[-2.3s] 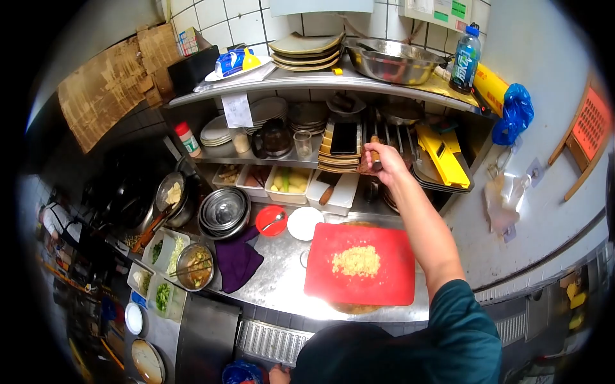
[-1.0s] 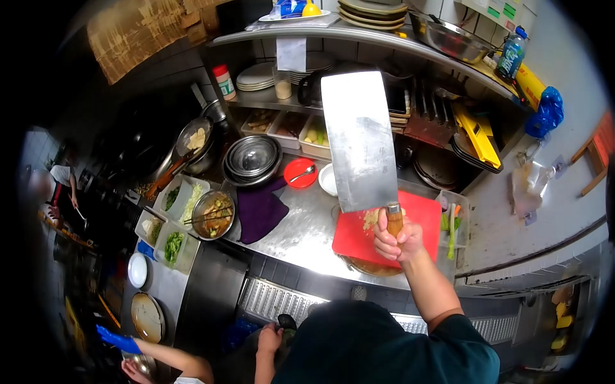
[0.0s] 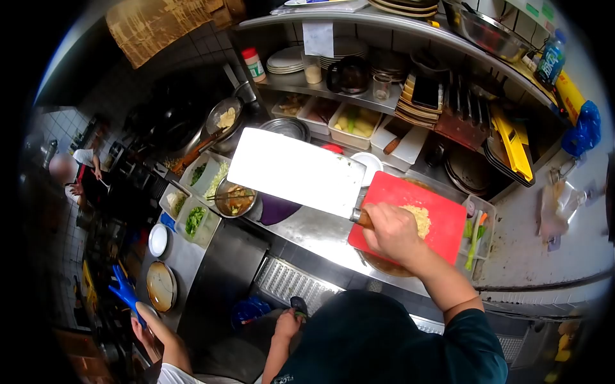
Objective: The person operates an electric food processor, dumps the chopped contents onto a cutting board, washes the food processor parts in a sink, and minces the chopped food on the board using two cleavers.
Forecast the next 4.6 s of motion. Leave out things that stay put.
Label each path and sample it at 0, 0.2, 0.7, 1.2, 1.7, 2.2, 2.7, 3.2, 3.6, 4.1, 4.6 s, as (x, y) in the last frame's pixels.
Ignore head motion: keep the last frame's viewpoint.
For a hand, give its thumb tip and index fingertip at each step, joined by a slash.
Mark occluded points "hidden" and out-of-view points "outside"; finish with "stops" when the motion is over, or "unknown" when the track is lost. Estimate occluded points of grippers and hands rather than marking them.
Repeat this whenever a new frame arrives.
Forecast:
large steel cleaver with wooden handle: (302, 177) (318, 183) (382, 203) (449, 244) (460, 277) (488, 250) (496, 247) (503, 248) (503, 244) (504, 240) (505, 238)
smaller dark cleaver with wooden handle: (399, 130) (399, 130) (399, 130) (399, 130) (400, 130) (444, 197) (488, 280) (494, 283) (495, 272) (501, 254) (501, 255)
left hand: (300, 318)/(294, 311) (305, 309)/(299, 305) (321, 269)/(317, 262) (388, 160)/(386, 145) (393, 151)/(396, 141) (399, 237)/(411, 215) (442, 291)/(451, 278) (450, 287)/(461, 277) (452, 278)/(463, 268) (458, 262)/(467, 253) (457, 258)/(467, 248)
right hand: (369, 226)/(369, 212) (380, 224)/(381, 215) (421, 247)/(421, 234) (432, 295)/(439, 291) (433, 321)/(445, 318) (474, 293)/(483, 287) (482, 293)/(490, 288) (483, 294)/(490, 293) (484, 291)/(494, 287) (486, 286)/(496, 282) (486, 285)/(497, 281)

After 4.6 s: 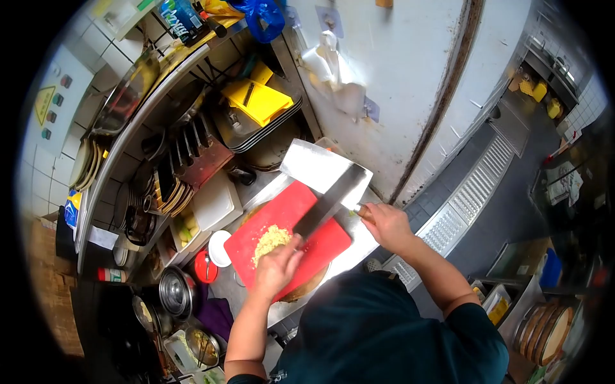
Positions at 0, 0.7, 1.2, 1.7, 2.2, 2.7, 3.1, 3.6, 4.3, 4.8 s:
large steel cleaver with wooden handle: (326, 175) (333, 177) (341, 182) (347, 189) (342, 200) (366, 205) (357, 203) (362, 205) (364, 208) (315, 225)
smaller dark cleaver with wooden handle: (328, 204) (300, 190) (272, 187) (264, 219) (238, 246) (275, 215) (273, 228) (258, 209) (240, 202) (222, 273)
left hand: (301, 254)/(297, 238) (289, 244)/(283, 228) (267, 237)/(260, 223) (265, 272)/(256, 258) (238, 271)/(247, 278) (271, 233)/(279, 235) (277, 255)/(280, 257) (253, 234)/(252, 234) (236, 226)/(235, 224) (251, 305)/(245, 302)
right hand: (365, 223)/(368, 208) (369, 224)/(372, 207) (376, 230)/(380, 213) (381, 234)/(384, 218) (380, 246)/(383, 231) (399, 255)/(404, 240) (393, 251)/(396, 235) (395, 254)/(400, 238) (395, 256)/(400, 242) (346, 268)/(344, 263)

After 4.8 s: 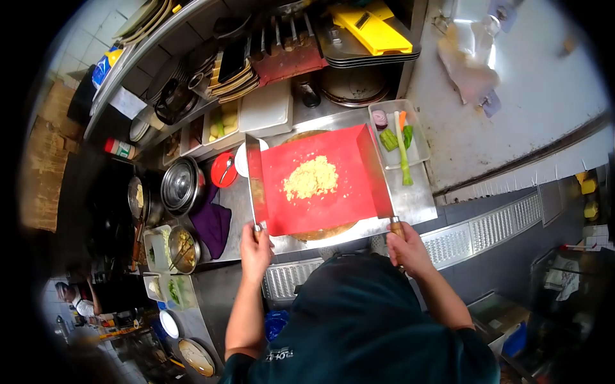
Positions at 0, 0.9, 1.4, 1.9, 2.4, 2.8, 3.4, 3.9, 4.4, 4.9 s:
large steel cleaver with wooden handle: (379, 177) (346, 179) (347, 177) (367, 179) (343, 177) (338, 176) (335, 177) stops
smaller dark cleaver with wooden handle: (256, 183) (322, 183) (327, 182) (339, 180) (325, 179) (324, 178) (322, 179) (318, 177) (313, 176) (313, 176)
left hand: (266, 230)/(261, 225) (328, 228)/(324, 211) (332, 227)/(328, 209) (339, 223)/(342, 215) (329, 216)/(329, 203) (327, 217)/(327, 206) (325, 216)/(324, 205) (323, 213)/(321, 202) (320, 215)/(319, 205) (319, 216)/(319, 206)
right hand: (389, 235)/(387, 229) (346, 230)/(350, 224) (347, 226)/(351, 224) (357, 223)/(359, 228) (346, 217)/(346, 226) (341, 218)/(343, 229) (340, 220)/(341, 230) stops

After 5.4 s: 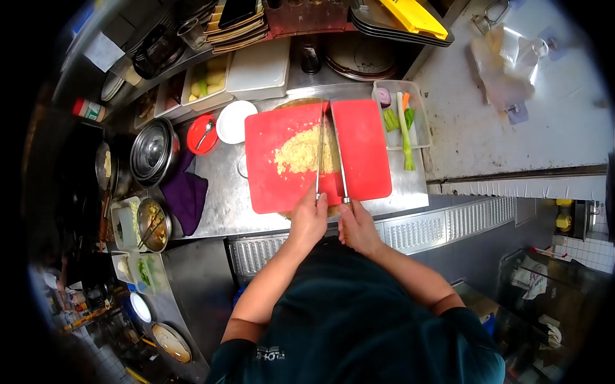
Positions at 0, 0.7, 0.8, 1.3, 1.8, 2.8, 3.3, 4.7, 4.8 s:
large steel cleaver with wooden handle: (338, 156) (336, 155) (331, 156) (334, 155) (332, 157) (327, 156) (331, 153) (317, 158) (321, 156)
smaller dark cleaver with wooden handle: (320, 154) (312, 148) (312, 155) (313, 154) (313, 155) (307, 153) (306, 150) (300, 157) (297, 154)
left hand: (324, 195)/(321, 183) (318, 198)/(315, 184) (317, 196)/(314, 183) (318, 198)/(316, 185) (318, 198)/(314, 187) (314, 197)/(311, 181) (314, 198)/(312, 187) (306, 197)/(304, 185) (305, 195)/(304, 183)

